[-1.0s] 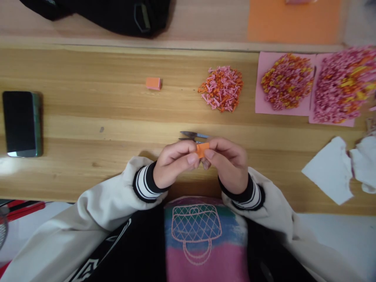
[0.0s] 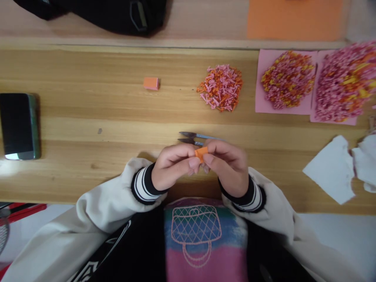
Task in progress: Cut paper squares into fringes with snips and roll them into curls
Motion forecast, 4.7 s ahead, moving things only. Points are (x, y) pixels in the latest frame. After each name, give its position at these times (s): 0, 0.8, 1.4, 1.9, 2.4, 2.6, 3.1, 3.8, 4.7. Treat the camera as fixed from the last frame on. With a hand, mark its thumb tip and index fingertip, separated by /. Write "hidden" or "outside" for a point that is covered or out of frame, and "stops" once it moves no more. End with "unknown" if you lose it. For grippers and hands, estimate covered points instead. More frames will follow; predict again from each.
orange fringed paper piece: (201, 153) (197, 158) (197, 161) (194, 162) (196, 164) (196, 160) (197, 162) (199, 162) (198, 156)
left hand: (200, 161)/(195, 175) (208, 174)/(190, 176) (204, 169)/(185, 177) (205, 177)/(182, 175) (199, 170)/(189, 180) (200, 170)/(190, 179) (199, 170)/(193, 183) (199, 159)/(192, 176) (188, 150)/(192, 168)
right hand: (202, 154)/(205, 171) (197, 159)/(205, 173) (201, 160)/(206, 175) (198, 162)/(203, 175) (199, 163)/(205, 176) (197, 163)/(204, 176) (193, 167)/(207, 177) (195, 163)/(206, 176) (200, 155)/(204, 170)

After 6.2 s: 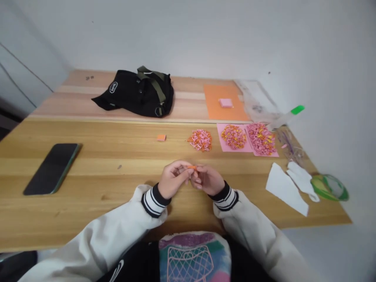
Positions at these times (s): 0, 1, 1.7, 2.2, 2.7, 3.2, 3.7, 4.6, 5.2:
left hand: (197, 169)/(194, 169) (194, 170)/(191, 166) (188, 169)/(191, 166) (187, 170)/(190, 168) (188, 170)/(191, 165) (188, 169)/(190, 167) (187, 169)/(190, 165) (191, 175)/(189, 162) (191, 169)/(192, 166)
right hand: (196, 168)/(198, 177) (194, 166)/(193, 169) (193, 167)/(190, 169) (193, 168)/(189, 170) (193, 169)/(190, 169) (193, 169)/(190, 170) (193, 169)/(190, 169) (195, 167)/(194, 168) (194, 165)/(195, 168)

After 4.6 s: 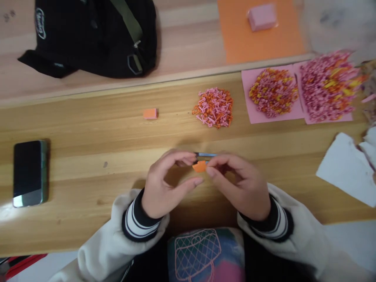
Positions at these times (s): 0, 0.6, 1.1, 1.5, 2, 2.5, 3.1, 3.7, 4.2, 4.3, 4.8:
orange fringed paper piece: (200, 166) (201, 166) (200, 165) (200, 166) (199, 168) (200, 160) (187, 142) (188, 148) stops
blue thread snips: (206, 156) (206, 156) (206, 156) (206, 156) (206, 156) (206, 156) (203, 159) (198, 144) stops
left hand: (202, 180)/(197, 159) (200, 175)/(201, 170) (200, 171)/(200, 167) (201, 172)/(201, 170) (202, 172)/(200, 171) (203, 170)/(199, 165) (191, 147)/(184, 144) (189, 155)/(187, 153) stops
right hand: (208, 168)/(206, 171) (204, 169)/(208, 171) (202, 171)/(205, 170) (203, 172)/(204, 173) (201, 171)/(202, 174) (202, 164)/(203, 165) (201, 162)/(198, 152) (191, 153)/(188, 153) (193, 154)/(191, 155) (193, 155)/(191, 155) (192, 154)/(190, 158)

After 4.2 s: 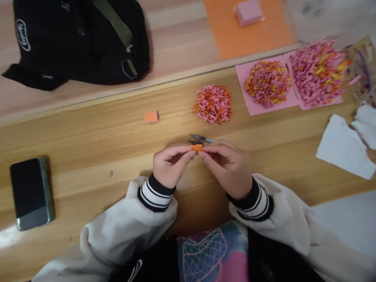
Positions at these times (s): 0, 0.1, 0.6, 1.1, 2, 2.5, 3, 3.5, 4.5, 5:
left hand: (196, 153)/(198, 150) (195, 153)/(197, 151) (197, 153)/(197, 151) (198, 154)/(199, 153) (197, 153)/(199, 153) (199, 155)/(201, 152) (197, 153)/(201, 155) (197, 153)/(202, 155) (198, 156)/(201, 153) (201, 159)/(202, 155)

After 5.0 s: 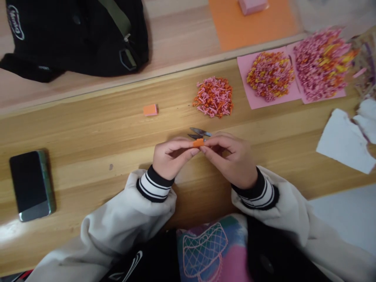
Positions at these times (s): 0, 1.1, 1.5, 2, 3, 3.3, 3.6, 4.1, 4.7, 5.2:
orange fringed paper piece: (198, 143) (196, 144) (196, 144) (196, 144) (194, 148) (194, 148) (191, 148) (191, 145) (196, 149) (199, 145)
left hand: (201, 151)/(202, 148) (200, 150)/(198, 150) (201, 151)/(196, 150) (200, 149)/(199, 147) (200, 153)/(192, 152) (202, 155)/(191, 154) (203, 157)/(188, 155) (201, 151)/(189, 150) (204, 156)/(195, 154) (200, 150)/(200, 149)
right hand: (201, 148)/(200, 151) (202, 149)/(201, 151) (201, 149)/(198, 151) (200, 149)/(199, 152) (199, 152)/(189, 151) (199, 153)/(188, 151) (200, 153)/(187, 150) (199, 154)/(186, 146) (195, 152)/(197, 152) (201, 146)/(201, 147)

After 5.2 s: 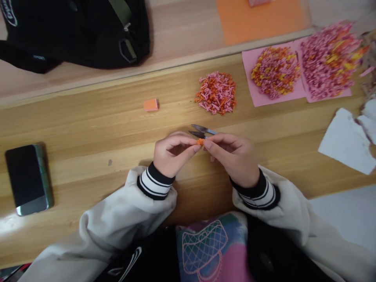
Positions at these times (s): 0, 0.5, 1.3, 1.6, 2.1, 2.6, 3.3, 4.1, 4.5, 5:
orange fringed paper piece: (200, 142) (200, 141) (200, 143) (199, 143) (196, 145) (193, 144) (193, 154) (191, 170) (200, 188) (218, 148)
left hand: (201, 147)/(201, 146) (202, 147)/(200, 145) (200, 145)/(201, 145) (200, 147)/(199, 146) (203, 151)/(196, 149) (204, 153)/(192, 148) (207, 163)/(192, 150) (207, 185)/(191, 158) (231, 213)/(196, 171) (260, 164)/(214, 150)
right hand: (202, 143)/(203, 144) (201, 147)/(200, 148) (202, 150)/(201, 152) (200, 150)/(200, 152) (199, 150)/(194, 149) (199, 154)/(189, 144) (206, 159)/(188, 156) (201, 177)/(180, 169) (209, 207)/(178, 186) (232, 210)/(219, 203)

